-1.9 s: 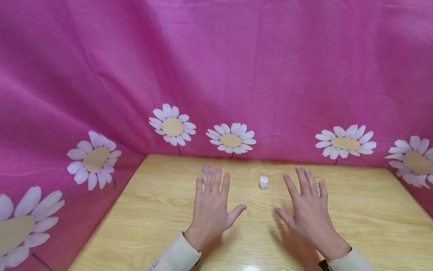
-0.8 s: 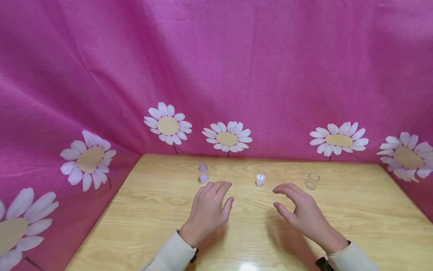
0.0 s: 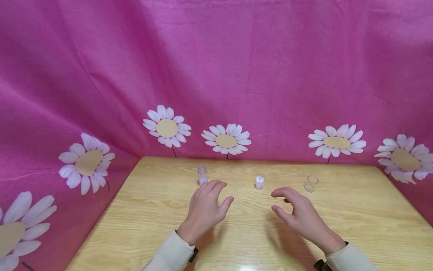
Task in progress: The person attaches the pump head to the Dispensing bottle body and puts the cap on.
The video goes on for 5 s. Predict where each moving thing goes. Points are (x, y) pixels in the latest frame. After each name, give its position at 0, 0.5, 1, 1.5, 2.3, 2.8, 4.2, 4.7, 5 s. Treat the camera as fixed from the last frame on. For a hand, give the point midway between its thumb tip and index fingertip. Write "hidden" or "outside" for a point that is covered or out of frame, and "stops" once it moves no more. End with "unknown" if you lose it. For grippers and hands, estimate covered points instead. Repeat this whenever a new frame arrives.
left hand: (232, 188) (223, 184) (209, 175) (204, 175) (201, 171) (204, 172) (209, 173) stops

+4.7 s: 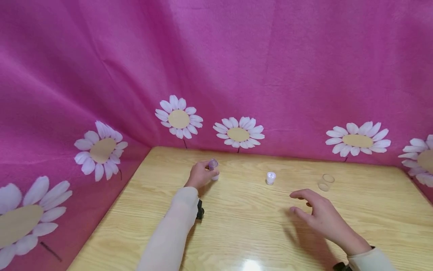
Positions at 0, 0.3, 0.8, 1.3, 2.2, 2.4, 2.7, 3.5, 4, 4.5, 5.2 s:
clear dispensing bottle body: (214, 169) (214, 169) (214, 170) (213, 168) (226, 162) (229, 163) (233, 163) (242, 171) (244, 173) stops
left hand: (219, 167) (219, 168) (220, 167) (220, 169) (232, 161) (235, 161) (238, 163) (247, 168) (248, 171) stops
right hand: (289, 199) (287, 198) (290, 197) (289, 194) (290, 192) (291, 191) (293, 191) (295, 192) (294, 193) (293, 192) (288, 182)

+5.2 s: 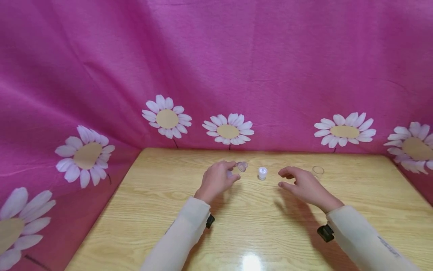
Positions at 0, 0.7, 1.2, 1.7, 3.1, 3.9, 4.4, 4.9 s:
white pump head: (262, 173) (262, 173) (262, 173) (262, 173) (265, 172) (272, 172) (274, 176) (276, 175)
right hand: (279, 177) (273, 170) (270, 169) (269, 168) (263, 171) (270, 172) (273, 175) (274, 175)

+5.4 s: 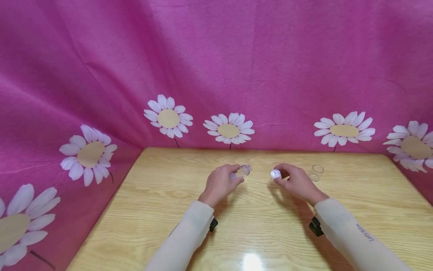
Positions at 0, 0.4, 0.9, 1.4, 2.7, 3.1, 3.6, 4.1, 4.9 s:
white pump head: (276, 175) (276, 173) (273, 170) (273, 168) (269, 168) (269, 168) (268, 168) (265, 169) (262, 169)
right hand: (274, 173) (274, 171) (271, 169) (270, 168) (267, 167) (267, 166) (265, 167) (264, 169) (262, 169)

